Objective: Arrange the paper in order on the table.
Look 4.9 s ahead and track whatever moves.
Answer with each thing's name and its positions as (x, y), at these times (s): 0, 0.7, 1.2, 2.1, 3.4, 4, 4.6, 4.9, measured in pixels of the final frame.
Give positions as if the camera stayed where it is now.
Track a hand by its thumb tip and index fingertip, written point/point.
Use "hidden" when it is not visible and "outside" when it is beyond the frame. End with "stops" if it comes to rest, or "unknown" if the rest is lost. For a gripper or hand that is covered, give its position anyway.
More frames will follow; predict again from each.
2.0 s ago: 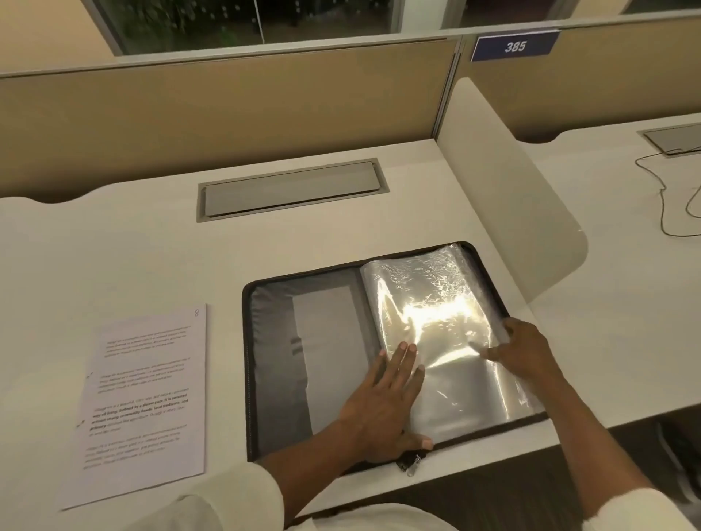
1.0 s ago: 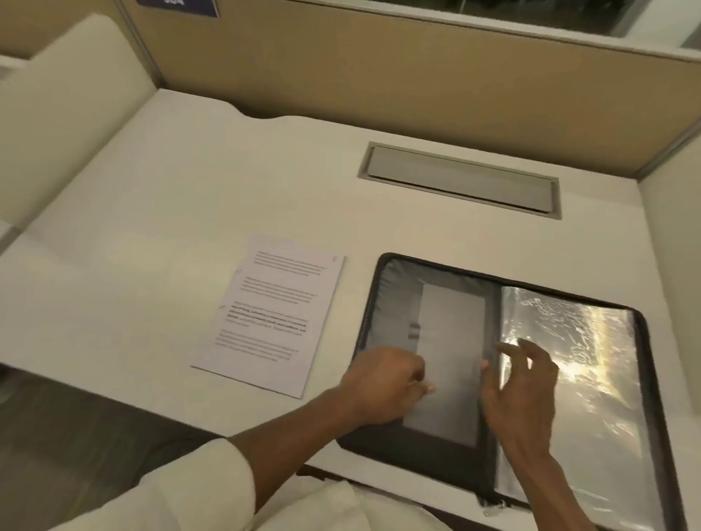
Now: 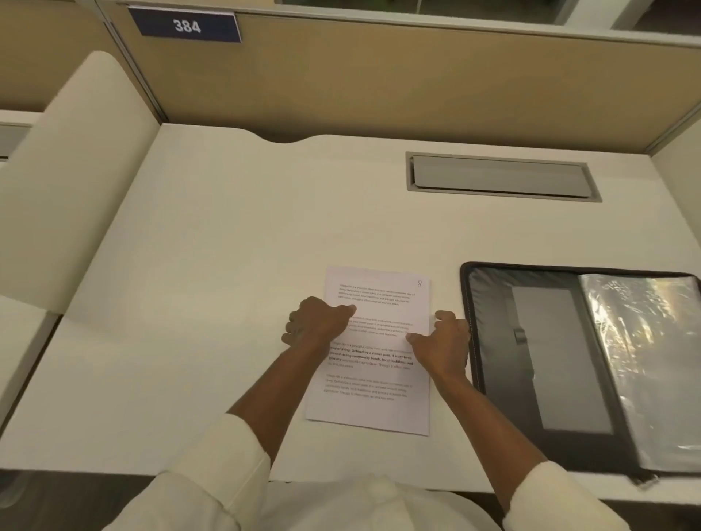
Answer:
stack of printed papers: (372, 350) (370, 354) (373, 371) (364, 366) (361, 367) stops
left hand: (352, 305)/(323, 317) (332, 331)/(328, 302) (335, 353)/(314, 317) (397, 315)/(386, 322) (365, 329)/(352, 297) (379, 319)/(373, 320) (375, 319)/(358, 338) (378, 328)/(365, 299)
right hand: (409, 337)/(438, 316) (414, 333)/(418, 330) (419, 326)/(419, 319) (391, 331)/(392, 323) (401, 323)/(411, 313) (396, 324)/(397, 317) (404, 327)/(398, 322) (395, 327)/(394, 324)

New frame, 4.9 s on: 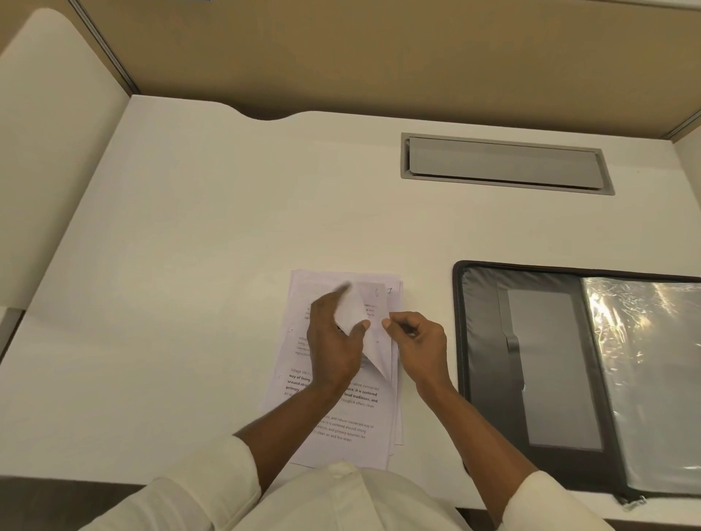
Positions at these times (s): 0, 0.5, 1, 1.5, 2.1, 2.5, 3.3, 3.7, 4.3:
left hand: (367, 322)/(351, 286) (360, 319)/(345, 300) (380, 309)/(364, 311) (373, 307)/(353, 322) (355, 320)/(364, 310) (382, 307)/(365, 308) (361, 314)/(355, 317) (363, 316)/(352, 313) (371, 314)/(366, 316)
right hand: (388, 320)/(387, 317) (397, 325)/(400, 312) (382, 325)/(384, 314) (395, 328)/(398, 314) (386, 332)/(394, 317) (378, 329)/(388, 311) (386, 327)/(389, 322) (388, 329)/(393, 321) (378, 333)/(384, 324)

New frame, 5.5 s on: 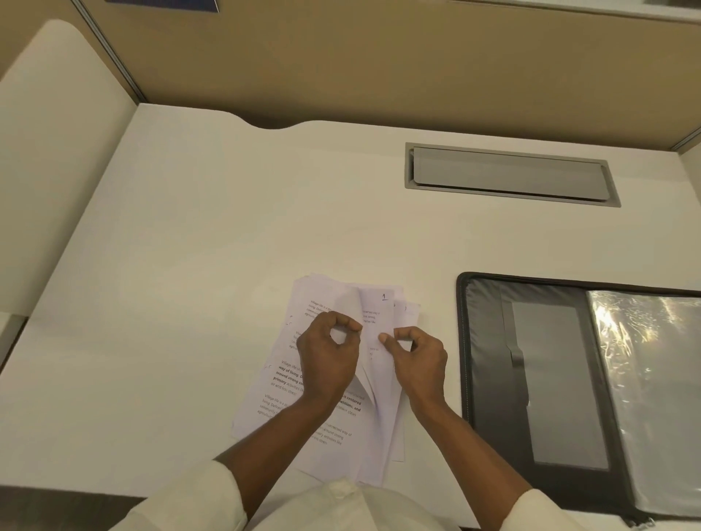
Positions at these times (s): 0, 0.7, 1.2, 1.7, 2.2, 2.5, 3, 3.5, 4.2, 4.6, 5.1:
stack of printed papers: (329, 381) (315, 366) hidden hidden hidden hidden (310, 372) (320, 383) stops
printed sheet numbered 1: (375, 356) (424, 262) hidden hidden hidden (165, 154) stops
left hand: (352, 331)/(357, 326) (328, 333)/(332, 328) unknown
right hand: (382, 334)/(391, 333) (482, 218)/(486, 226) unknown

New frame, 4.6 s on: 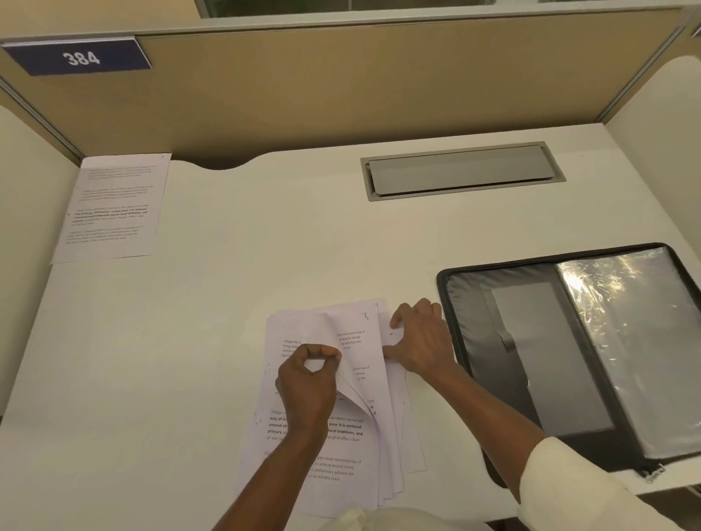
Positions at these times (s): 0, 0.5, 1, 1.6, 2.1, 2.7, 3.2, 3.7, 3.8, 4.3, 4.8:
stack of printed papers: (329, 409) (327, 412) (317, 410) (318, 383) hidden hidden hidden hidden (322, 385) (317, 409) (308, 414)
printed sheet numbered 2: hidden (404, 393) (402, 371) (423, 213) hidden hidden hidden (205, 201) stops
right hand: (376, 350)/(397, 326) (376, 351)/(399, 338) (408, 355)/(417, 360) (455, 172)/(467, 173) unknown

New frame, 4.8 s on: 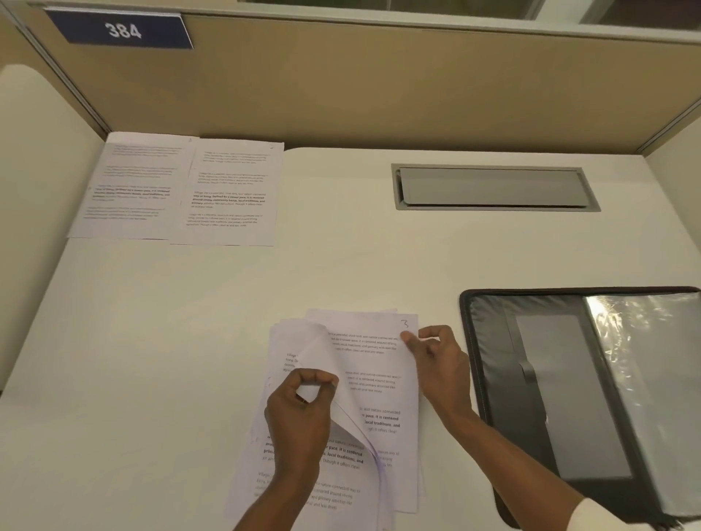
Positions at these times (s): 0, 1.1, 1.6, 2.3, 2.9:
stack of printed papers: (320, 429) (318, 399) (329, 372) (330, 373) (328, 415)
printed sheet numbered 3: (378, 400) (417, 270) (332, 190) (325, 192) (326, 192)
printed sheet numbered 4: hidden hidden (365, 354) (365, 354) (378, 387)
left hand: (333, 380)/(332, 376) (333, 380)/(331, 380) (342, 386)/(336, 384) (345, 388)/(335, 380) (335, 382)/(333, 381)
right hand: (403, 334)/(422, 338) (435, 270)/(448, 266) (347, 184)/(362, 181) (345, 182)/(374, 175) (390, 330)/(410, 323)

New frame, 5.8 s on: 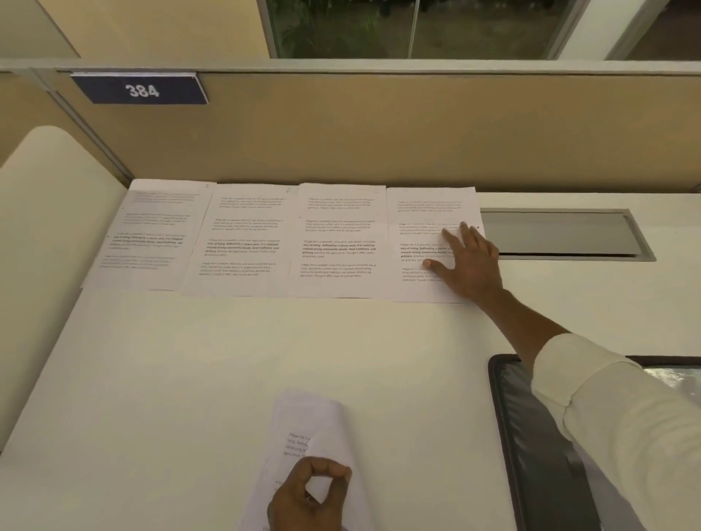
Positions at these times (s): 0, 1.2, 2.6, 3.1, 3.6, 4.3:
stack of printed papers: (307, 465) outside hidden hidden hidden outside
printed sheet numbered 5: hidden (362, 529) hidden hidden hidden (557, 281)
left hand: (357, 472)/(348, 481) (327, 482)/(314, 483) unknown
right hand: (426, 259)/(447, 232) (382, 495)/(409, 475) unknown

